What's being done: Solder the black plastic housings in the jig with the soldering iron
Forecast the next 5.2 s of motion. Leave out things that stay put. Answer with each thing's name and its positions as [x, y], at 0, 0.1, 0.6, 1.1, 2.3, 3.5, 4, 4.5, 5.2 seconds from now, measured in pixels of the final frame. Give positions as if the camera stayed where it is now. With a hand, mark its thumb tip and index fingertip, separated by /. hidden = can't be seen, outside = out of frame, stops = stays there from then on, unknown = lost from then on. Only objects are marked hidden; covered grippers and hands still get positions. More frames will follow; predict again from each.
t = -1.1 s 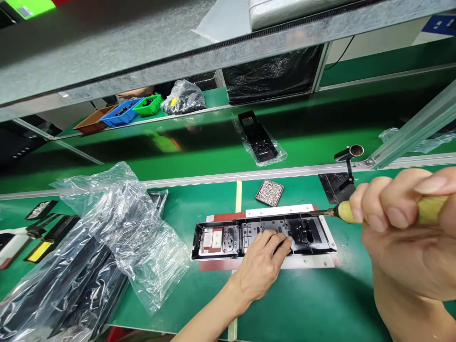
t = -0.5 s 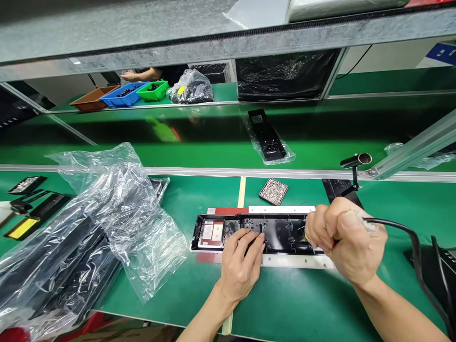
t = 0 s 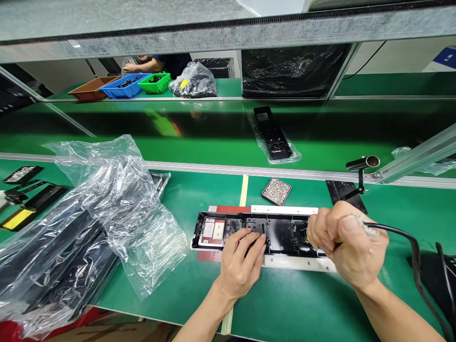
left hand: [259, 244]/[266, 237] [259, 245]/[266, 239] [269, 191]/[272, 194] [276, 187]/[274, 192] [283, 188]/[281, 192] [293, 223]/[295, 227] [289, 227]/[297, 225] [290, 228]/[296, 225] [270, 189]/[271, 194]
right hand: [338, 211]/[335, 239] [334, 214]/[332, 241] [327, 218]/[326, 243] [323, 222]/[323, 245] [325, 209]/[330, 234] [329, 206]/[336, 230] [331, 204]/[335, 229] [329, 205]/[335, 229] [327, 209]/[333, 235]

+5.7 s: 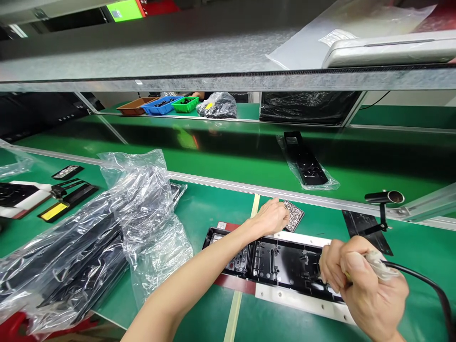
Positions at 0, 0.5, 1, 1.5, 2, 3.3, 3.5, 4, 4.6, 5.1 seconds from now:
left hand: [284, 219]/[283, 226] [276, 241]/[283, 243] [279, 270]/[279, 274] [274, 275]/[282, 269] [270, 274]/[281, 270] [278, 213]/[281, 216] [274, 232]/[275, 238] [277, 251]/[279, 254] [275, 253]/[281, 251] [267, 255]/[278, 250]
right hand: [343, 247]/[351, 277] [339, 241]/[345, 269] [341, 242]/[346, 272] [339, 243]/[346, 271] [339, 242]/[345, 272] [339, 246]/[341, 271] stops

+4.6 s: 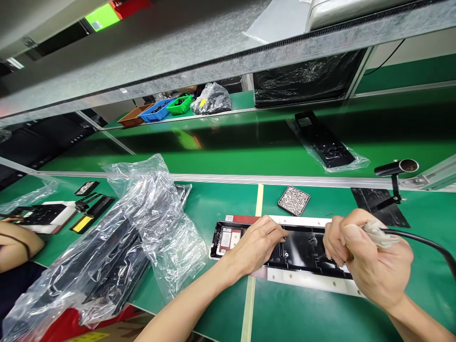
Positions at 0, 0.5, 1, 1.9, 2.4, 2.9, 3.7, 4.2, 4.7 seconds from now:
yellow-handled soldering iron: [349, 243] [349, 244] [352, 245] [358, 246] [350, 245] [354, 248] stops
left hand: [284, 239]/[290, 236] [276, 241]/[286, 235] [274, 238]/[287, 233] [412, 264]/[399, 225] [379, 235]/[384, 231] [386, 240]/[388, 239] [384, 246]/[387, 238] [388, 240]/[391, 240] [389, 248]/[387, 241]
right hand: [343, 221]/[347, 249] [344, 221]/[348, 250] [342, 222]/[347, 250] [377, 221]/[345, 254] [414, 234]/[337, 253] [404, 233]/[341, 253] [397, 241]/[344, 255] [400, 234]/[347, 249] [395, 240]/[335, 251]

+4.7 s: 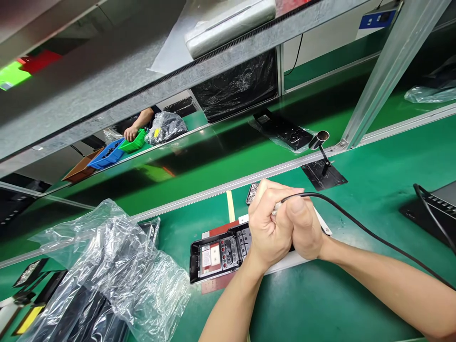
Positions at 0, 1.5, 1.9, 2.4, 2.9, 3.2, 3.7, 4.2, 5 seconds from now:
right hand: [287, 197]/[277, 224] [285, 204]/[281, 228] stops

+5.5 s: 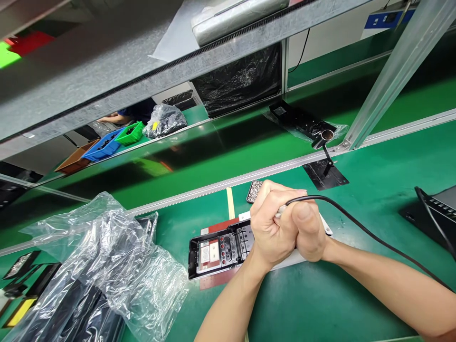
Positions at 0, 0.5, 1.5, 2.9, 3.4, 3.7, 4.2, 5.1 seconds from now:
yellow-handled soldering iron: [282, 220] [285, 221] [298, 222] [293, 221] stops
left hand: [302, 210]/[310, 199] [310, 208]/[314, 198] [314, 206]/[324, 201] [250, 230]/[251, 220] [254, 231]/[253, 221] [254, 231]/[254, 221] [254, 231]/[253, 223] [253, 230]/[259, 232]
right hand: [294, 207]/[283, 230] [297, 206]/[293, 230] [321, 203]/[297, 225] [307, 189]/[311, 223] [308, 193]/[313, 224] [304, 196]/[311, 224] stops

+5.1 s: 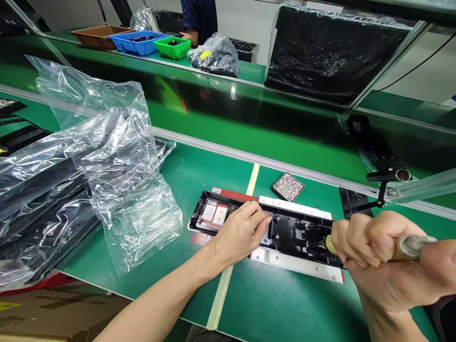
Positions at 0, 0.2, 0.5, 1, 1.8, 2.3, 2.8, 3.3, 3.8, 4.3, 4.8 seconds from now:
right hand: outside/[386, 258] outside/[385, 257] outside/[388, 259] outside/[388, 261] outside/[391, 261] outside/[390, 260] outside/[394, 262] outside/[395, 265] outside/[400, 274] outside/[391, 266] outside/[392, 265]

